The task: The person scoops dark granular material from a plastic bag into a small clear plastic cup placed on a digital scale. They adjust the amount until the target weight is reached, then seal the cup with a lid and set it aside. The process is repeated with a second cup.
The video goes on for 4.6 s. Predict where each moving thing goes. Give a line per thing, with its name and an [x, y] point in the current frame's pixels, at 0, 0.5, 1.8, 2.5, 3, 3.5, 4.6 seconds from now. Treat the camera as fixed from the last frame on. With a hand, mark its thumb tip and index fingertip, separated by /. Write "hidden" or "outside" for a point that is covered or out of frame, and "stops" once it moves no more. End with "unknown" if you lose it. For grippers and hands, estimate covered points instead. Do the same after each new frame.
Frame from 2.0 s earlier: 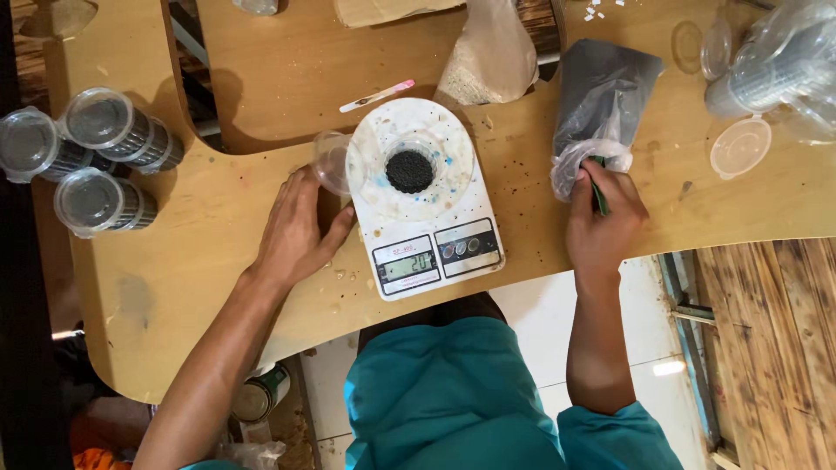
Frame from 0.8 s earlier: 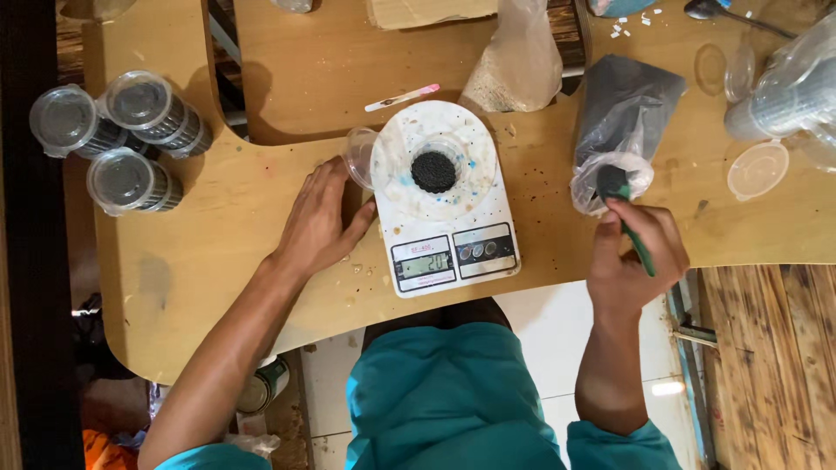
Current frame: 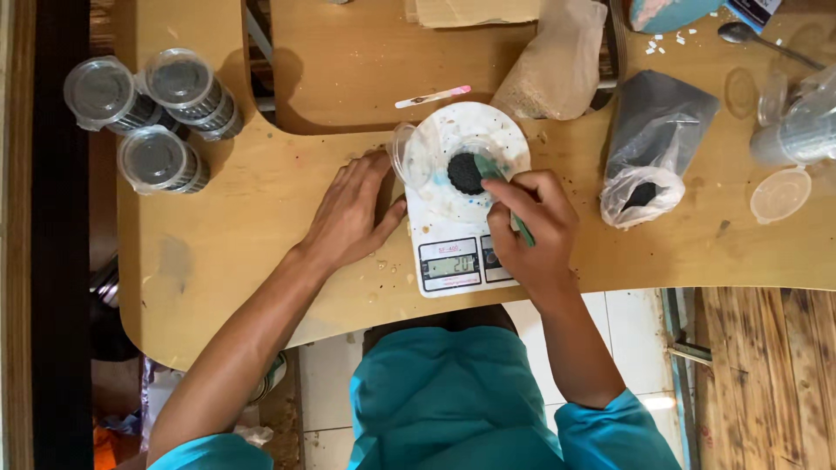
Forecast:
green plastic spoon: [503, 196] [663, 228] [650, 208] [655, 231] [603, 220] [512, 195] [661, 210]
right hand: [508, 191]/[485, 181] [643, 214]/[641, 211] [640, 198]/[638, 193] [646, 226]/[646, 222] [583, 211]/[581, 212] [514, 189]/[499, 188] [651, 192]/[645, 204]

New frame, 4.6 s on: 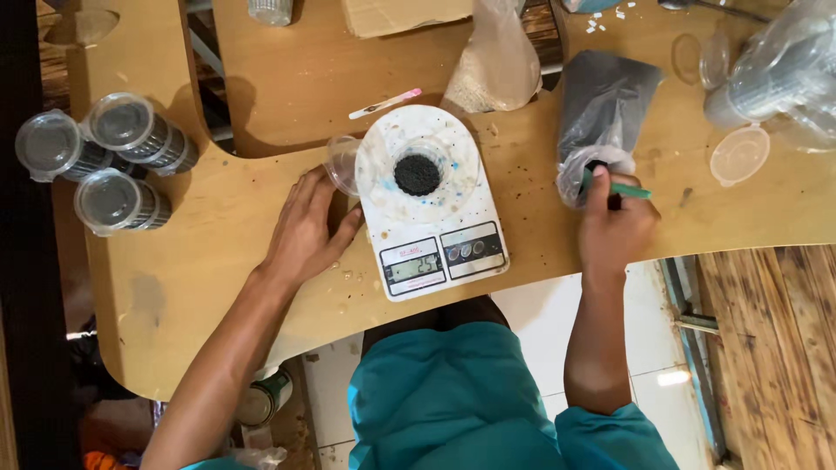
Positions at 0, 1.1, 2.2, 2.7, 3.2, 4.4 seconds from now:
green plastic spoon: [615, 187] [602, 188] [536, 212] [441, 194] [599, 204] [599, 188]
right hand: [603, 170]/[599, 183] [592, 178]/[590, 179] [521, 203]/[522, 205] [441, 193]/[429, 182] [594, 197]/[587, 199] [586, 181]/[588, 171]

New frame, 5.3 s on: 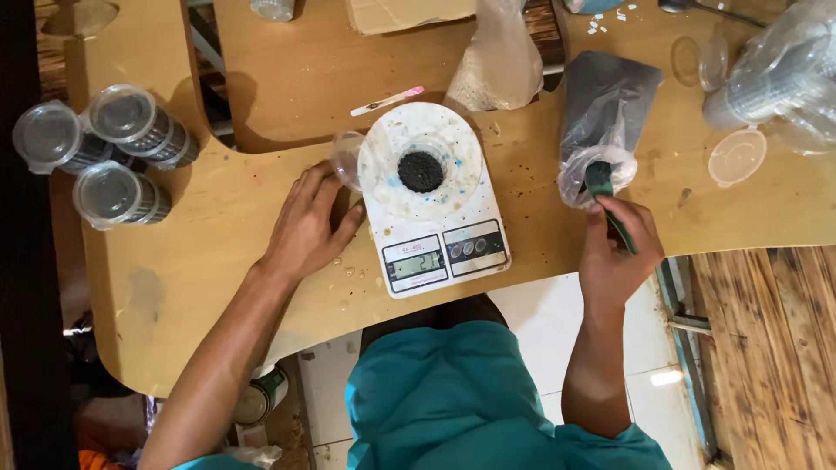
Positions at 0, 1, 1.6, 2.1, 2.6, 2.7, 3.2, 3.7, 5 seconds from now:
green plastic spoon: [609, 209] [454, 194] [599, 201] [628, 193] [602, 186] [602, 185] [605, 188] [604, 197] [502, 197]
right hand: [599, 204]/[598, 195] [456, 188]/[440, 181] [580, 192]/[581, 184] [613, 188]/[613, 190] [593, 179]/[594, 174] [594, 179]/[593, 172] [592, 178]/[592, 171] [592, 186]/[592, 178] [492, 191]/[486, 186]

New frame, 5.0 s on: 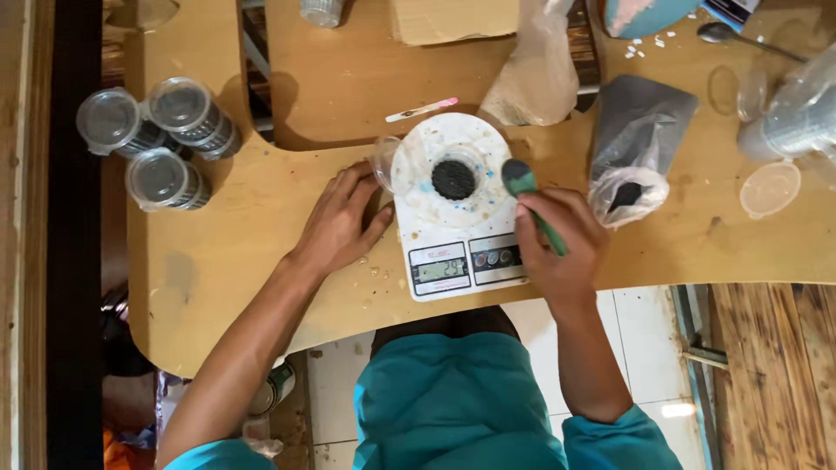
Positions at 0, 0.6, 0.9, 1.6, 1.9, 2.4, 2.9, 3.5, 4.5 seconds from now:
green plastic spoon: [534, 209] [505, 196] [556, 194] [647, 224] [631, 204] [629, 208] [629, 208] [638, 223] [498, 186]
right hand: [525, 202]/[519, 197] [505, 192]/[489, 187] [541, 190]/[537, 184] [636, 217]/[635, 219] [617, 199]/[617, 191] [620, 199]/[619, 187] [618, 197]/[616, 189] [626, 217]/[626, 207] [491, 183]/[482, 185]

